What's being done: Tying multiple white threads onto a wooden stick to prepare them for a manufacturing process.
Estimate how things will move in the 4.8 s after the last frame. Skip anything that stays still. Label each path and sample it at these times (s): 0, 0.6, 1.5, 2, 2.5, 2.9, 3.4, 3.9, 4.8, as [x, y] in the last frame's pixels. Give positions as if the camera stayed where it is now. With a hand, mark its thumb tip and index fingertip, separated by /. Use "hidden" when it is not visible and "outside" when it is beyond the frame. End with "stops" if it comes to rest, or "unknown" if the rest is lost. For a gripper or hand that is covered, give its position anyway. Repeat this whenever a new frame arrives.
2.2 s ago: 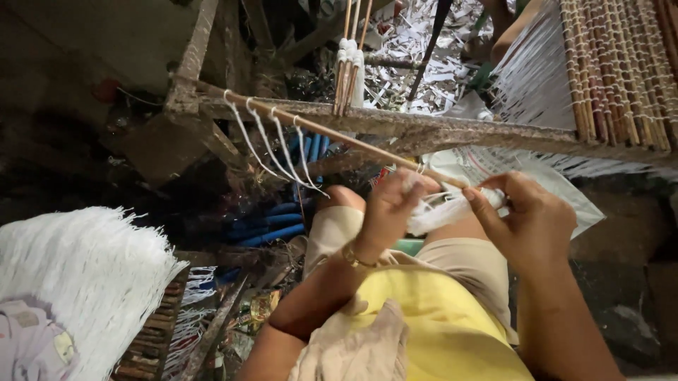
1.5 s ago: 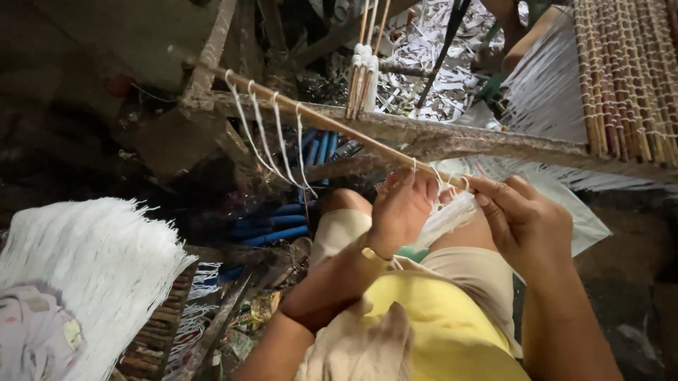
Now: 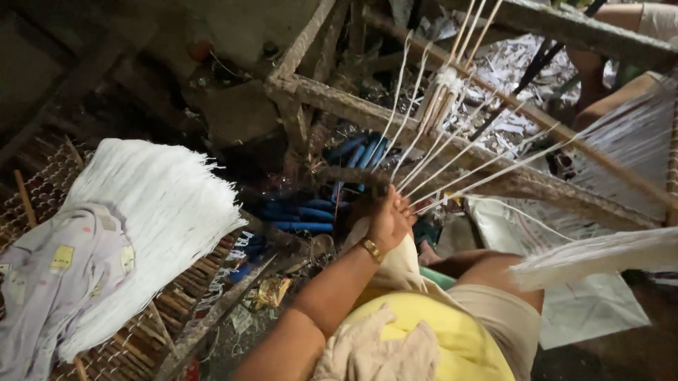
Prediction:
brown wooden stick: [524, 109] [488, 143] [411, 146] [414, 146] [410, 134] [409, 129] [417, 140] [422, 141] [438, 121]
bundle of white threads: [604, 254] [566, 253] [515, 255] [509, 251] [519, 252] [516, 244] [509, 250] [522, 255] [531, 241]
left hand: [391, 185]/[397, 203] [497, 187]/[518, 157] [515, 235]/[522, 233] [494, 217]/[501, 221] [516, 233]/[518, 228] [523, 250]/[501, 241] [489, 221]/[500, 202] [487, 210]/[494, 206] [465, 187]/[467, 185]
right hand: [652, 236]/[641, 225] [635, 243]/[635, 229] [562, 246]/[559, 234] [545, 243]/[564, 245] [559, 244]/[551, 238] [553, 243]/[548, 234] [552, 244]/[558, 241] [561, 245]/[568, 243] [579, 227]/[584, 227]

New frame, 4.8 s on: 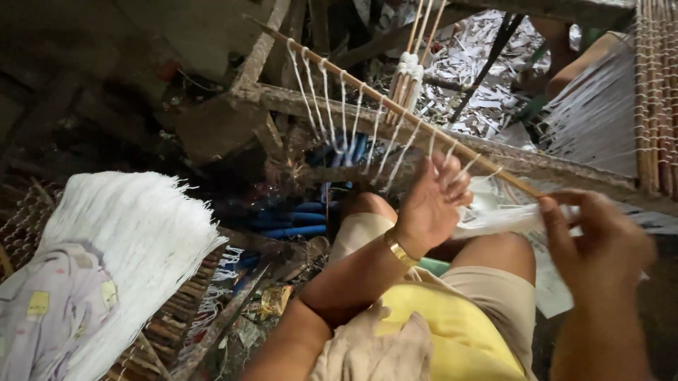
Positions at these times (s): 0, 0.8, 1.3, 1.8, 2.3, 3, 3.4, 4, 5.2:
brown wooden stick: [400, 111] [413, 118] [386, 125] [383, 128] [282, 130] [335, 126] [354, 115] [353, 97] outside
bundle of white threads: [509, 218] [519, 220] [495, 228] [490, 227] [493, 282] [498, 279] stops
left hand: [433, 175]/[435, 173] [482, 171]/[512, 171] [479, 198]/[486, 197] [488, 211]/[494, 195] [365, 153]/[381, 149] [478, 208]/[489, 199] [471, 195]/[486, 200] [471, 195]/[479, 205] [429, 251]/[430, 252]
right hand: [550, 198]/[556, 197] [547, 205]/[541, 196] [541, 212]/[531, 206] [515, 216]/[513, 203] [545, 312]/[551, 304] [495, 221]/[493, 200] [519, 221]/[523, 205] [534, 213]/[515, 189] unknown

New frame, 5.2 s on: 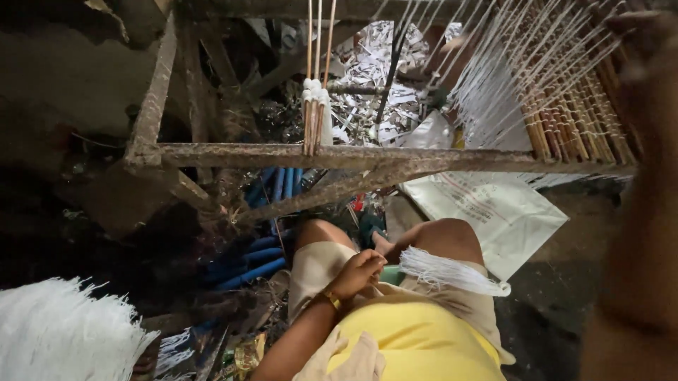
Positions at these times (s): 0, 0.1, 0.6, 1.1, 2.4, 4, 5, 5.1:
brown wooden stick: [549, 29] [568, 21] [472, 64] [474, 87] hidden hidden hidden hidden
bundle of white threads: [450, 272] [450, 272] [450, 272] [450, 272] [493, 271] [353, 200] [376, 208] [394, 203]
left hand: [384, 261]/[385, 261] [383, 260]/[385, 260] [383, 261]/[385, 261] [381, 259]/[383, 260] [458, 272]/[461, 261] [329, 173]/[339, 151] [359, 191]/[380, 180] [383, 195]/[392, 184]

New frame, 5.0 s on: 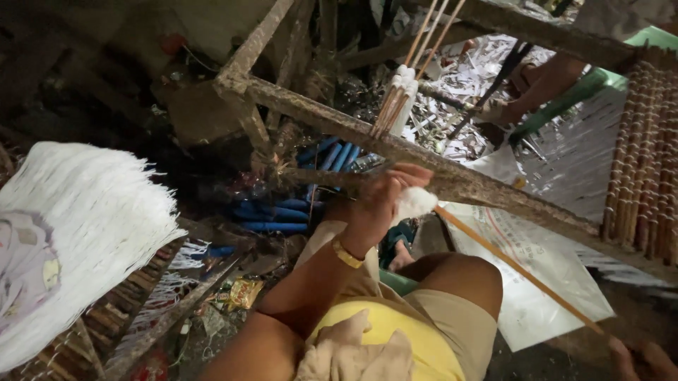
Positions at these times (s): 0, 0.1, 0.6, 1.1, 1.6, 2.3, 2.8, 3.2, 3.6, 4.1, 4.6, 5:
orange pointed wooden stick: hidden [488, 246] [453, 242] [443, 230] [433, 213] [441, 218] [439, 217] [459, 230] [440, 207] [454, 199] [528, 135] [480, 204]
bundle of white threads: [411, 204] [428, 207] [473, 270] [463, 260] [465, 261] [455, 253] [450, 261] [458, 256] [460, 252] [500, 258] [547, 268] [521, 266]
left hand: [402, 185]/[427, 183] [423, 199]/[437, 193] [403, 208]/[415, 198] [455, 251]/[462, 239] [459, 255]/[468, 250] [468, 250]/[455, 240] [451, 244]/[451, 241] [426, 220]/[433, 213] [412, 198]/[409, 221] [362, 166]/[373, 150] [361, 196]/[370, 207] [396, 180]/[404, 156]

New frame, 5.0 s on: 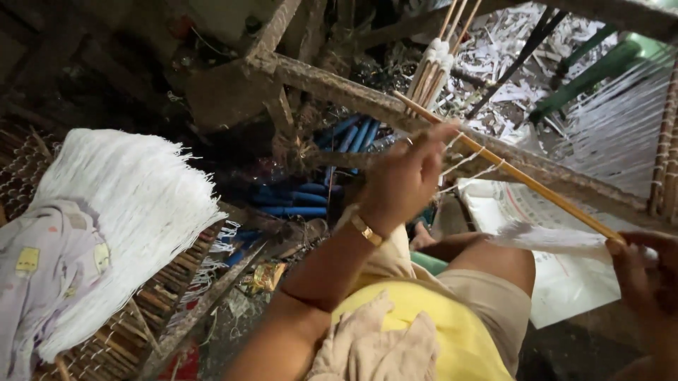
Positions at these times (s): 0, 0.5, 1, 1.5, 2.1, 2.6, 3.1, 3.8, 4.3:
orange pointed wooden stick: [524, 178] [482, 176] [430, 145] [424, 140] [412, 138] [419, 146] [427, 134] [428, 126] [422, 115]
bundle of white threads: [567, 241] [537, 249] [520, 236] [507, 231] [540, 240] [503, 238] [507, 237] [508, 237] [507, 231]
left hand: [440, 153]/[452, 126] [501, 220]/[505, 221] [514, 234]/[516, 222] [494, 207]/[493, 210] [512, 232]/[526, 229] [466, 185]/[483, 179] [471, 190]/[472, 184] [462, 174]/[470, 169] [488, 187]/[494, 208]
right hand: [616, 241]/[622, 233] [577, 247]/[578, 231] [556, 236]/[551, 227] [548, 234]/[544, 224] [531, 234]/[537, 231] [549, 237]/[538, 216] [559, 234]/[548, 212] [561, 233]/[551, 212] [555, 225]/[544, 204]

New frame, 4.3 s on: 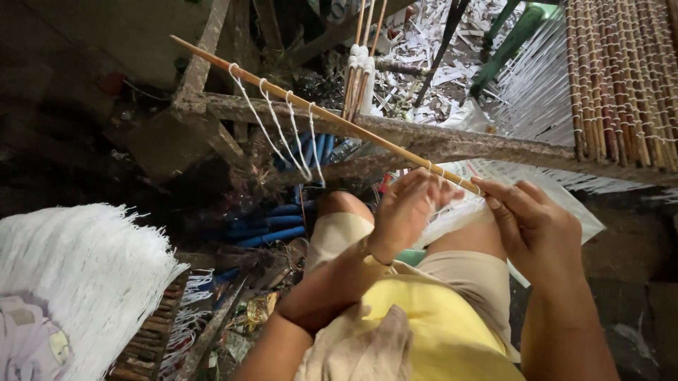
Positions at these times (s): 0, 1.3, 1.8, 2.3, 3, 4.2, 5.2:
orange pointed wooden stick: [350, 126] [404, 130] [325, 134] [325, 122] [320, 127] [329, 133] [361, 118]
bundle of white threads: [453, 216] [500, 211] [472, 220] [467, 213] [473, 219] [459, 223] [474, 207]
left hand: [424, 180]/[436, 197] [447, 196]/[456, 192] [478, 224]/[480, 207] [459, 207]/[444, 215] [458, 204]/[460, 194] [439, 203]/[444, 197] [386, 174]/[395, 194]
right hand: [492, 200]/[478, 183] [561, 188]/[554, 168] [512, 214]/[501, 203] [495, 211]/[492, 196] [491, 207]/[491, 210] [491, 207]/[499, 199] [523, 188]/[522, 184]

